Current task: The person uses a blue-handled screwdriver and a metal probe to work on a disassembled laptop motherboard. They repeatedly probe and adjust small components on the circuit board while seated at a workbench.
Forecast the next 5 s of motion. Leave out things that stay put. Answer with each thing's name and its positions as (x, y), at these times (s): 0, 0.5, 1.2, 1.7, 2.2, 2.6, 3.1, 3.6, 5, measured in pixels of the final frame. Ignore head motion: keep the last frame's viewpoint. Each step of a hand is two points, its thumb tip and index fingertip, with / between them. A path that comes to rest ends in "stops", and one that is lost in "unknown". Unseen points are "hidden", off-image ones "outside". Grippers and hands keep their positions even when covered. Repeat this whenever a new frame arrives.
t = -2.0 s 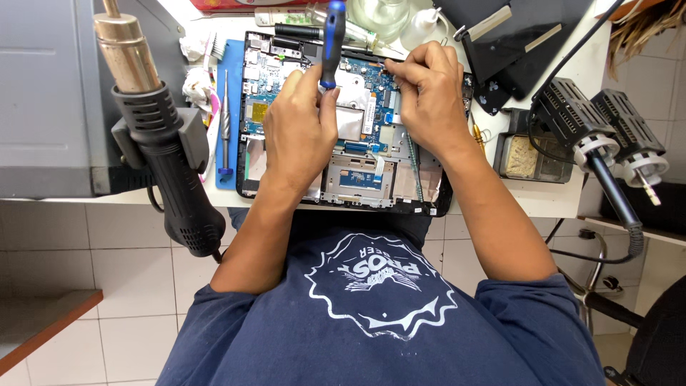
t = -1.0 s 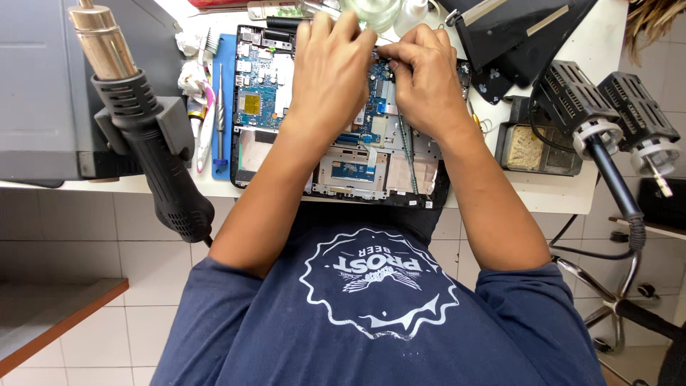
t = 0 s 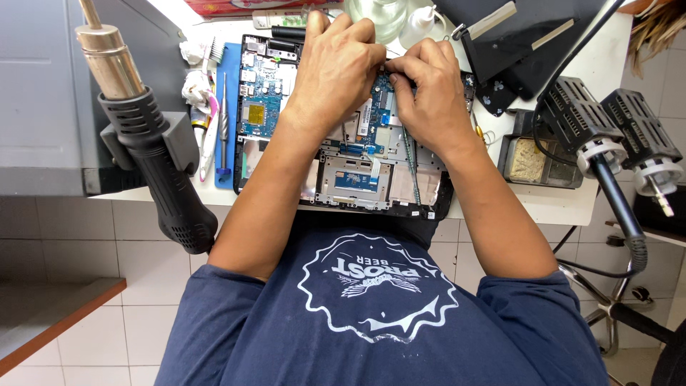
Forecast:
left hand: (379, 52)/(373, 63) (380, 51)/(372, 65) (375, 53)/(370, 67) (371, 56)/(372, 66) (374, 55)/(373, 62) (378, 54)/(369, 66) (373, 57)/(372, 68) (372, 55)/(370, 67) (323, 87)/(313, 33)
right hand: (394, 73)/(387, 65) (395, 73)/(390, 66) (394, 72)/(388, 66) (395, 71)/(387, 67) (395, 68)/(391, 69) (394, 68)/(391, 71) (392, 68)/(392, 70) (394, 68)/(391, 71) (410, 99)/(414, 93)

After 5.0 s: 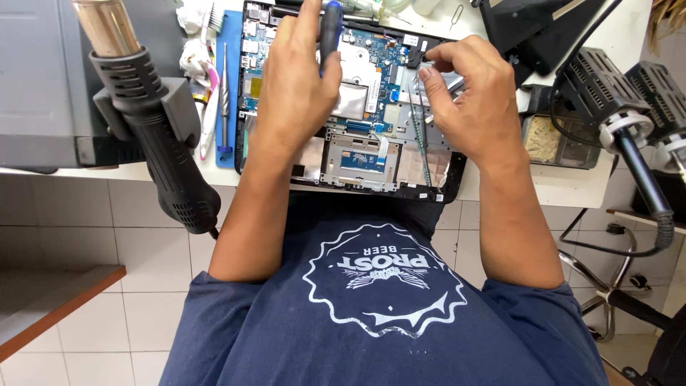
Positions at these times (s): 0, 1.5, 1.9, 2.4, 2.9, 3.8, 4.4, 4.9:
blue-handled screwdriver: (329, 41) (336, 40) (331, 29) stops
metal tweezers with dark ribbed grip: (421, 142) (442, 56) (429, 53) (424, 51) (425, 38) (428, 51) (416, 53) (428, 30)
left hand: (331, 57)/outside (384, 74)/(392, 71) (375, 75)/(390, 71) (374, 70)/(391, 67) (371, 76)/(381, 70) (378, 72)/(392, 71) (374, 70)/(381, 71) (376, 73)/(388, 70)
right hand: (424, 70)/(428, 63) (442, 70)/(428, 62) (414, 64)/(414, 61) (411, 62)/(407, 62) (420, 57)/(418, 64) (417, 65)/(413, 47) (413, 58)/(415, 62) (421, 57)/(423, 60)

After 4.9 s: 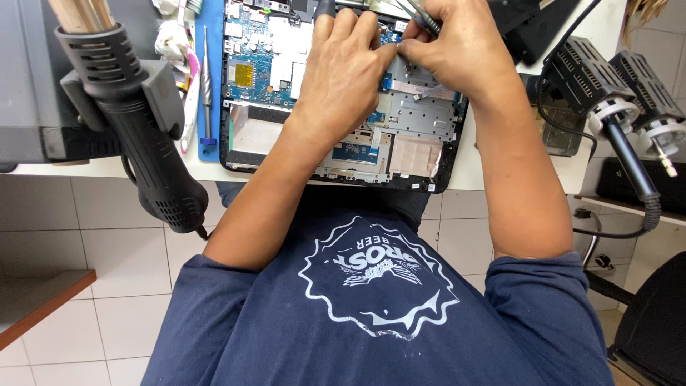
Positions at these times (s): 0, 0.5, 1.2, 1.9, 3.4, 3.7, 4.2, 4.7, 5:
metal tweezers with dark ribbed grip: (422, 16) (420, 25) (425, 26) (431, 23) (425, 38) (424, 35) (425, 35) (417, 29) (411, 24)
left hand: (369, 61)/(381, 58) (382, 52)/(393, 51) (371, 55)/(375, 56) (402, 34)/(391, 36) (396, 33)/(383, 51) (396, 35)/(383, 50) (397, 32)/(384, 49) (400, 35)/(387, 47) (400, 35)/(381, 55)

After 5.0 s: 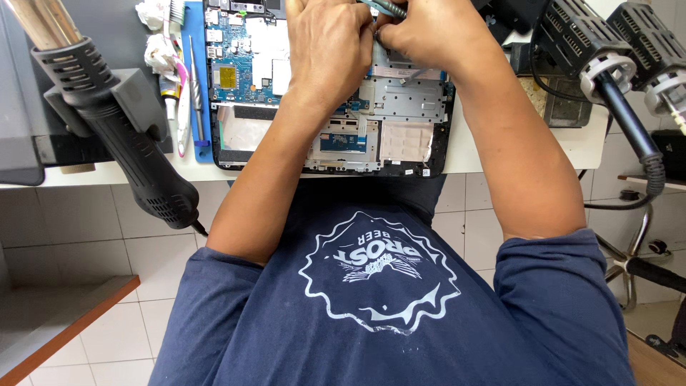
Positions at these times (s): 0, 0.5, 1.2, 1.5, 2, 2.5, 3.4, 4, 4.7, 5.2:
metal tweezers with dark ribbed grip: (386, 7) (387, 6) (392, 18) (400, 26) (378, 34) (398, 28) (400, 31) (407, 21) stops
left hand: (371, 20)/(355, 42) (369, 16)/(357, 37) (370, 23)/(360, 38) (348, 21)/(350, 28) (325, 31)/(341, 21) (330, 24)/(341, 16) (369, 27)/(360, 33) (359, 32)/(360, 36) stops
right hand: (392, 29)/(396, 27) (390, 30)/(391, 26) (391, 36)/(377, 36) (389, 40)/(378, 38) (405, 45)/(396, 41) (385, 43)/(377, 37) (388, 50)/(377, 51) (393, 39)/(387, 33) (389, 34)/(386, 32) (387, 34)/(391, 36)

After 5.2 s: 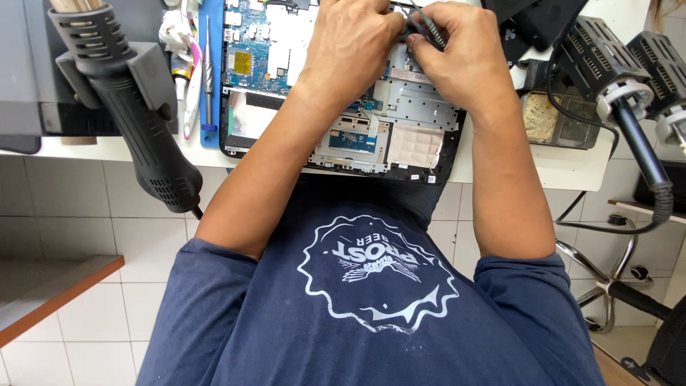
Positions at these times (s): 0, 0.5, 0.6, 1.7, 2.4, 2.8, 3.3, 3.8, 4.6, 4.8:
metal tweezers with dark ribbed grip: (431, 27) (447, 18) (451, 16) (430, 12) (440, 8) (437, 10) (435, 10) (434, 15) (425, 8) (424, 6)
left hand: (382, 30)/(383, 35) (374, 32)/(378, 31) (374, 33)/(380, 31) (366, 28)/(373, 26) (399, 24)/(389, 33) (398, 22)/(391, 32) (400, 27)/(393, 34) (398, 25)/(387, 32) (392, 22)/(389, 33) (392, 18)/(385, 34)
right hand: (413, 36)/(416, 38) (424, 27)/(425, 24) (426, 22)/(424, 19) (407, 27)/(404, 35) (414, 19)/(411, 23) (408, 19)/(404, 23) (413, 25)/(411, 34) (409, 24)/(404, 26) (412, 24)/(419, 34) (412, 24)/(421, 36)

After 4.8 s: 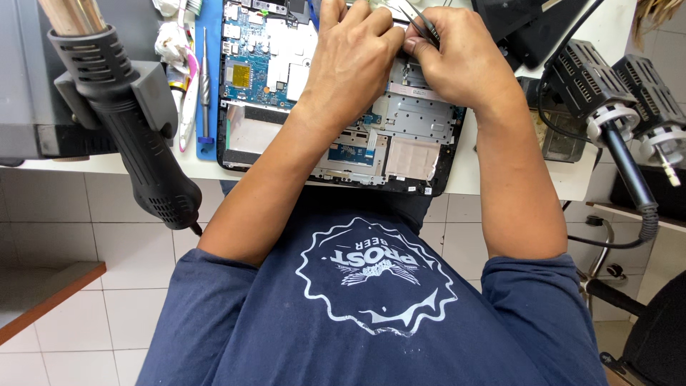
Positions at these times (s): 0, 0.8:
metal tweezers with dark ribbed grip: (423, 25) (422, 48)
right hand: (412, 41)/(420, 53) (410, 50)/(407, 48)

